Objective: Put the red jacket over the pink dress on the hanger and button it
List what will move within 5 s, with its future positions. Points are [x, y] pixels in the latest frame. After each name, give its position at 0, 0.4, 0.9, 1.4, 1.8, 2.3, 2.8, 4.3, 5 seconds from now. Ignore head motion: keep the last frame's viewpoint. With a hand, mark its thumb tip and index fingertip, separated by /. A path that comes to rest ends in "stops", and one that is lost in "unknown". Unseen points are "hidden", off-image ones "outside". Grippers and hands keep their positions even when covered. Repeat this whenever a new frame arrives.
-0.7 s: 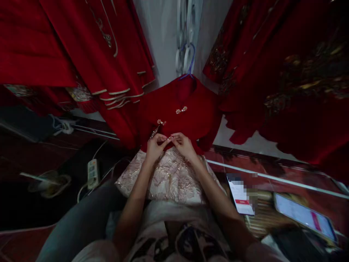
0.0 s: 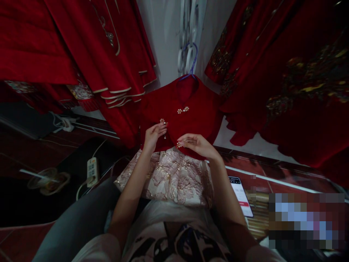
red jacket with gold clasps: [182, 119] [181, 119] [184, 120] [187, 121] [181, 123] [189, 96] [188, 102] [189, 116] [189, 116]
pink brocade dress: [171, 175] [171, 175] [171, 175] [171, 175] [171, 175] [171, 175] [171, 175] [176, 161] [174, 161]
left hand: [161, 123]/[164, 125] [165, 124]/[166, 123] [181, 115]/[181, 111] [187, 114]/[189, 113] [176, 104]/[175, 97] [146, 92]/[145, 85] [151, 93]/[151, 96] [173, 107]/[173, 110] [176, 114]/[177, 116]
right hand: [181, 145]/[178, 142] [177, 146]/[174, 143] [181, 149]/[178, 147] [189, 147]/[184, 144] [179, 101]/[179, 97] [213, 100]/[220, 90] [221, 91]/[219, 98] [218, 110]/[216, 110] [238, 108]/[237, 110]

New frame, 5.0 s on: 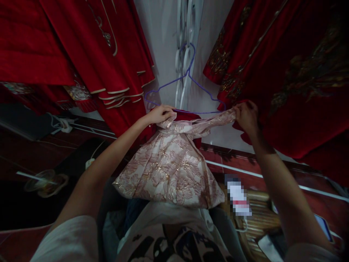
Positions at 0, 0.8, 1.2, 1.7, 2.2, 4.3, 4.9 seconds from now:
red jacket with gold clasps: [187, 116] [187, 116] [187, 116] [187, 116] [178, 117] [177, 101] [188, 103]
pink brocade dress: [172, 162] [173, 162] [173, 161] [170, 159] [170, 160] [172, 171] [172, 171]
left hand: [174, 114]/[176, 117] [182, 115]/[184, 118] [146, 105]/[146, 108] [154, 95]/[155, 96] [153, 126]/[153, 120] [161, 91]/[156, 94] [164, 96]/[161, 96]
right hand: [236, 108]/[236, 109] [220, 88]/[218, 87] [218, 89]/[218, 87] [216, 90]/[217, 87] [215, 90]/[216, 88] [195, 102]/[196, 95] [238, 101]/[236, 94]

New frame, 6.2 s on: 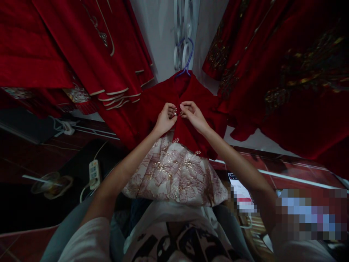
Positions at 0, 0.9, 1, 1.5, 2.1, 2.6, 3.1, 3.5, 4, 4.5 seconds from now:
left hand: [177, 116]/[176, 109] [178, 118]/[179, 115] [178, 117]/[179, 115] [178, 118]/[180, 116] [174, 126]/[180, 118] [158, 134]/[159, 128] [183, 144]/[186, 141] [164, 130]/[161, 124] [165, 128]/[163, 123] [166, 126]/[165, 122]
right hand: [181, 105]/[182, 105] [182, 113]/[180, 109] [182, 113]/[180, 109] [180, 114]/[180, 109] [180, 134]/[182, 115] [188, 133]/[187, 130] [173, 128]/[172, 124] [172, 133]/[173, 127] [170, 131]/[173, 125] [170, 126]/[170, 124]

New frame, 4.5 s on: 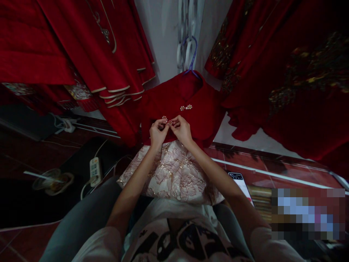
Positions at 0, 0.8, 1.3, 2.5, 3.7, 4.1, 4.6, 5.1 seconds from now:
left hand: [168, 125]/[167, 121] [162, 134]/[163, 130] [166, 137]/[166, 134] [166, 136]/[166, 134] [166, 136]/[164, 136] [166, 138]/[164, 133] [163, 122]/[166, 121] [165, 119]/[166, 120]
right hand: [172, 125]/[172, 123] [179, 128]/[176, 126] [183, 143]/[185, 140] [169, 133]/[167, 132] [171, 138]/[170, 134] [170, 138]/[171, 136] [177, 141]/[178, 140] [177, 141]/[178, 140]

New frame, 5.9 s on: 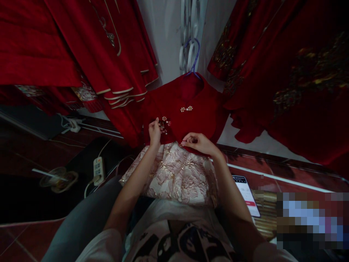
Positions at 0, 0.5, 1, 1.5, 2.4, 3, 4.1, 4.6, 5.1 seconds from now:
red jacket with gold clasps: [185, 117] [185, 117] [185, 117] [185, 117] [187, 119] [188, 120] [191, 104] [184, 113] [184, 113]
pink brocade dress: [176, 173] [176, 173] [176, 173] [176, 173] [176, 173] [176, 173] [176, 173] [177, 156] [177, 163]
left hand: [158, 118]/[159, 122] [169, 122]/[167, 122] [169, 123]/[170, 121] [169, 123]/[170, 121] [188, 111]/[187, 108] [187, 107]/[189, 102] [151, 86]/[156, 97] [161, 89]/[160, 94] [160, 113]/[156, 120]
right hand: [183, 144]/[183, 143] [186, 143]/[186, 143] [185, 143]/[185, 143] [185, 143]/[185, 143] [190, 146]/[190, 145] [199, 105]/[195, 103] [215, 86]/[217, 99] [222, 93]/[220, 95] [225, 117]/[223, 119]

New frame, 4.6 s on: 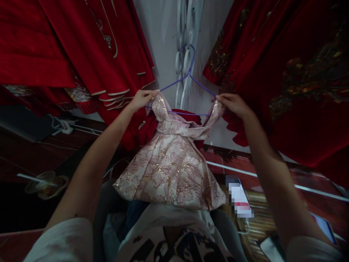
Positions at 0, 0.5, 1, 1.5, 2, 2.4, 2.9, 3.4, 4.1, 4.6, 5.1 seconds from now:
red jacket with gold clasps: [183, 116] [183, 116] [183, 116] [183, 116] [183, 116] [183, 116] [183, 116] [183, 116] [150, 120] [166, 109] [173, 107]
left hand: [158, 92]/[157, 97] [157, 117]/[152, 123] [187, 122]/[181, 124] [186, 121]/[181, 125] [190, 121]/[186, 125] [163, 103]/[162, 109] [146, 106]/[147, 112] [158, 104]/[153, 98] [149, 91]/[148, 93] [168, 90]/[165, 90] [163, 93]/[161, 96]
right hand: [217, 98]/[214, 100] [220, 121]/[218, 123] [215, 97]/[212, 98] [235, 106]/[233, 109] [227, 90]/[225, 91] [221, 88]/[215, 89] [220, 87]/[215, 88] [220, 87]/[213, 88] [220, 87]/[213, 88] [212, 93]/[213, 97] [189, 100]/[191, 98]

